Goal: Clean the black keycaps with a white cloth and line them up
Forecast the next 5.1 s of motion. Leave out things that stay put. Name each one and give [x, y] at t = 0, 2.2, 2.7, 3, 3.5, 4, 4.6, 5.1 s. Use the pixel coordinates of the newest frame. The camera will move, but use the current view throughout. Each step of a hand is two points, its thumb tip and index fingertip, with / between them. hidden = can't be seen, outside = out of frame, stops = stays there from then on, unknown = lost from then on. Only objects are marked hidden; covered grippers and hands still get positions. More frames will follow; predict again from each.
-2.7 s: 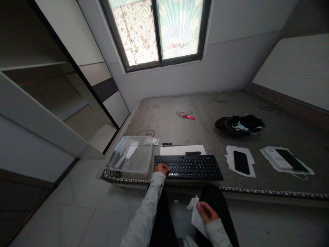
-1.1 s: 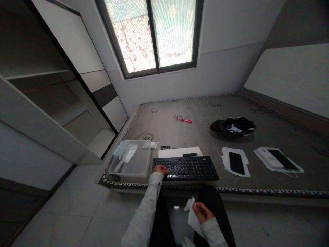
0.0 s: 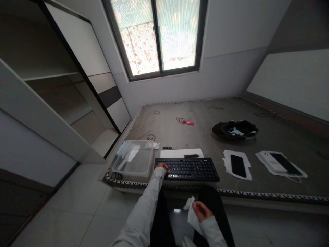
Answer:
white cloth: [192, 213] hidden hidden [191, 207] [191, 228] [194, 228] [190, 223] [190, 220]
black keycap: [164, 148] [175, 142] hidden hidden hidden hidden hidden hidden
left hand: [168, 167]/[166, 167] [176, 140]/[175, 140] [184, 187]/[190, 182] [184, 206]/[191, 199] [188, 228]/[189, 219] [189, 226]/[191, 222] [186, 221]/[190, 214] [187, 217]/[189, 212]

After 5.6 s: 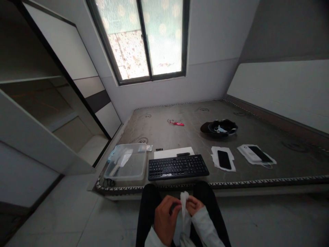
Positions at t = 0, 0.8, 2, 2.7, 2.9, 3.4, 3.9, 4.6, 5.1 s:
white cloth: [185, 211] [183, 210] [182, 206] [184, 209] [185, 209] [185, 207] [184, 207] [183, 203] [185, 199]
black keycap: hidden hidden hidden [179, 206] [181, 205] [182, 202] [181, 201] [179, 201] [170, 190]
left hand: [180, 205]/[182, 205] [179, 208]/[184, 205] [178, 205]/[179, 205] [183, 208]/[183, 201] [182, 208]/[184, 200] [180, 207]/[182, 199] [181, 206]/[183, 201] [180, 205]/[180, 197] [173, 192]/[169, 189]
right hand: [181, 202]/[181, 199] [183, 203]/[177, 203] [180, 198]/[176, 198] [183, 200]/[182, 205] [183, 200]/[183, 203] [185, 198]/[183, 200] [183, 202]/[181, 200] [183, 198]/[181, 199] [186, 193]/[184, 194]

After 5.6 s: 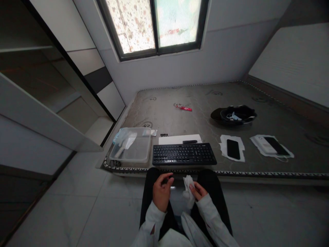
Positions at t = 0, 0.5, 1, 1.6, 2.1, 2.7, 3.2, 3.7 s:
black keycap: [171, 177] [165, 169] [165, 158] [165, 157] [165, 157] [165, 157] hidden hidden
left hand: [173, 178]/[172, 175] [166, 170]/[166, 168] [164, 156]/[163, 158] [164, 156]/[163, 157] [164, 155]/[162, 156] [164, 156]/[162, 157] [164, 155]/[162, 156] [161, 154]/[160, 156]

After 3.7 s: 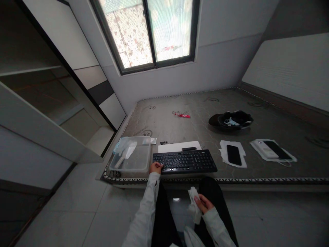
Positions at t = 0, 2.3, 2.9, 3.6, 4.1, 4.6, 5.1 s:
white cloth: [195, 203] hidden [190, 208] [197, 233] [194, 227] [194, 225] [192, 218]
black keycap: [161, 143] [169, 133] hidden hidden hidden hidden hidden
left hand: [161, 162]/[160, 164] [169, 134]/[168, 134] [187, 208]/[193, 209] [194, 236]/[193, 222] [194, 232]/[193, 230] [195, 229]/[193, 219] [187, 221]/[189, 214]

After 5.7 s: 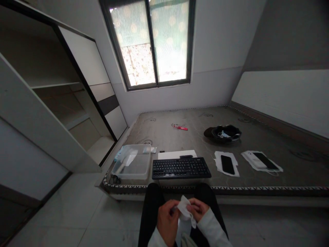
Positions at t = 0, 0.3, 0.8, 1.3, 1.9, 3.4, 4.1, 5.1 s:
white cloth: [186, 209] [181, 209] [184, 205] [182, 199] [181, 201] [187, 202] [190, 200] [190, 199]
black keycap: hidden hidden hidden [172, 204] [172, 208] [161, 173] [162, 171] [162, 170]
left hand: [181, 207]/[185, 208] [177, 207]/[182, 208] [177, 203]/[177, 207] [179, 201]/[180, 204] [180, 207]/[182, 208] [160, 173]/[159, 173] [161, 169]/[160, 171] [160, 169]/[159, 170]
right hand: [186, 207]/[184, 206] [182, 210]/[185, 211] [188, 200]/[187, 205] [186, 197]/[187, 202] [182, 200]/[184, 205] [191, 196]/[191, 199] [196, 195]/[196, 198] [195, 193]/[195, 198]

